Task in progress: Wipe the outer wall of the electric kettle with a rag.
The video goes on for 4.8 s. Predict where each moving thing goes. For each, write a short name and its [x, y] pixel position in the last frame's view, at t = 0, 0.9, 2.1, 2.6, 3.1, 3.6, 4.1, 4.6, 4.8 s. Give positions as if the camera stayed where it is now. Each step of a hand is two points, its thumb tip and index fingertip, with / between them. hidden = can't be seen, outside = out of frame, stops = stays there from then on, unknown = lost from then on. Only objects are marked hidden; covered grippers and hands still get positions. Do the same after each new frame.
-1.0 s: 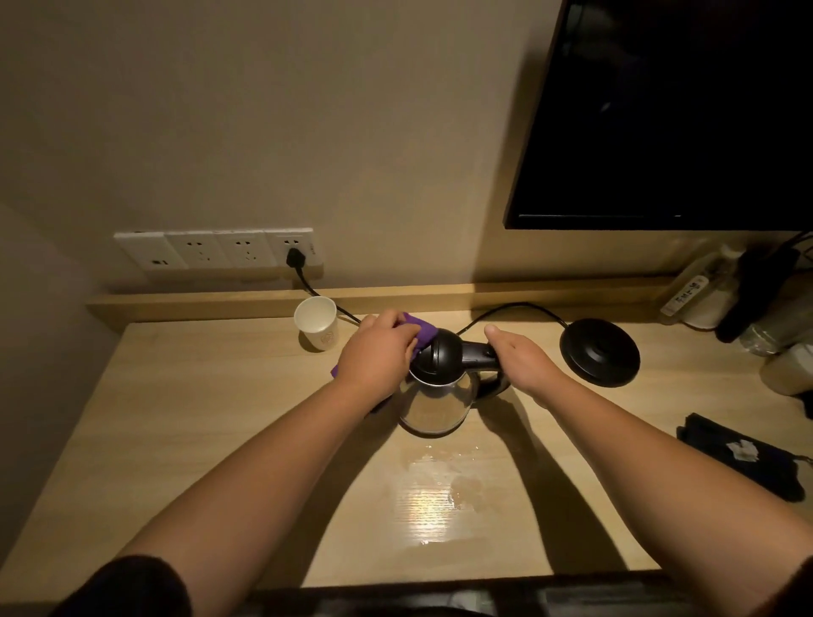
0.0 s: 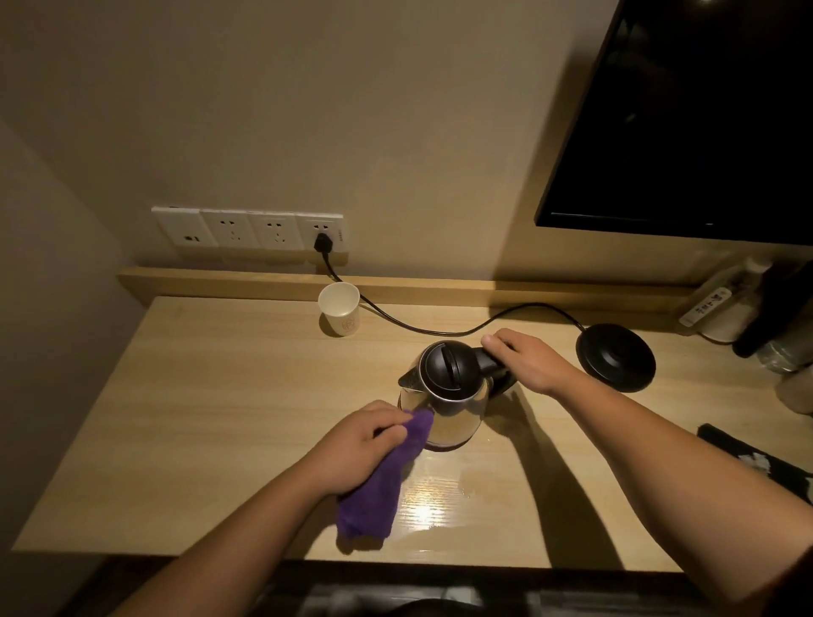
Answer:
steel electric kettle: [447, 396] [462, 356] [474, 366] [466, 361] [478, 359] [473, 364] [465, 358] [466, 365] [476, 367]
purple rag: [384, 481] [423, 372] [422, 365] [489, 346] [444, 356] [448, 394] [482, 361] [402, 389] [444, 364]
left hand: [404, 426]/[420, 421] [413, 329]/[414, 317] [424, 319]/[423, 329] [490, 364]/[496, 328] [442, 333]/[435, 310] [441, 441]/[458, 391] [476, 402]/[498, 360] [398, 364]/[397, 338] [449, 349]/[456, 326]
right hand: [479, 338]/[484, 355] [505, 342]/[504, 364] [528, 358]/[521, 377] [527, 352]/[518, 373] [527, 345]/[515, 367] [535, 354]/[510, 376] [528, 342]/[506, 372] [523, 342]/[513, 371] [525, 345]/[514, 375]

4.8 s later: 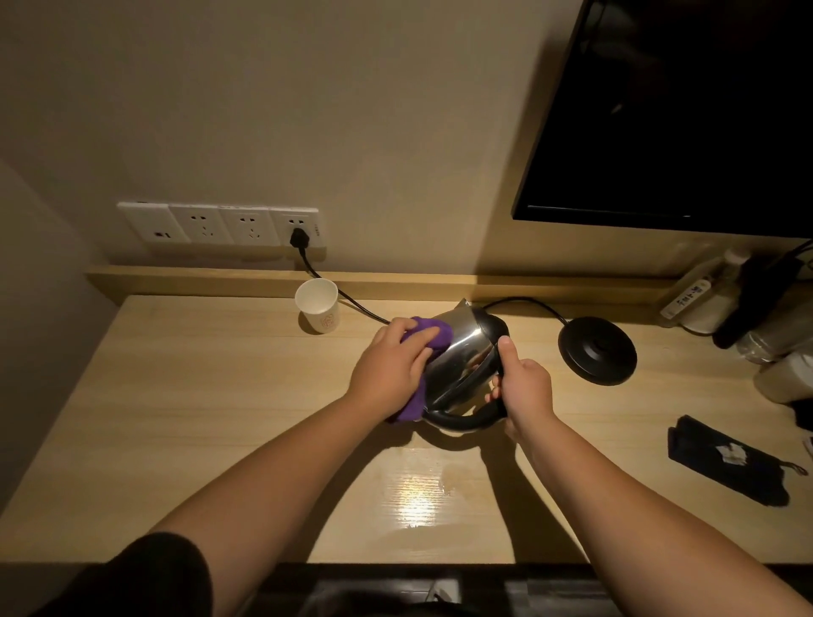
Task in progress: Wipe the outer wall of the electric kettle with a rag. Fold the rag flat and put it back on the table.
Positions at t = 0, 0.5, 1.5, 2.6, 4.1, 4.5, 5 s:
steel electric kettle: [453, 364] [448, 371] [448, 366] [531, 363] [519, 363] stops
purple rag: [420, 363] [388, 367] [427, 433] [405, 447] [250, 502] [280, 509] [354, 466]
left hand: [425, 347]/[432, 323] [400, 331]/[406, 345] [431, 440]/[441, 413] [412, 406]/[416, 390] [235, 503]/[253, 484] [268, 507]/[281, 485] [316, 460]/[327, 452]
right hand: [503, 341]/[492, 372] [506, 350]/[500, 377] [496, 344]/[503, 369] [570, 355]/[569, 329] [279, 484]/[292, 472] [305, 518]/[310, 485] [375, 462]/[380, 456]

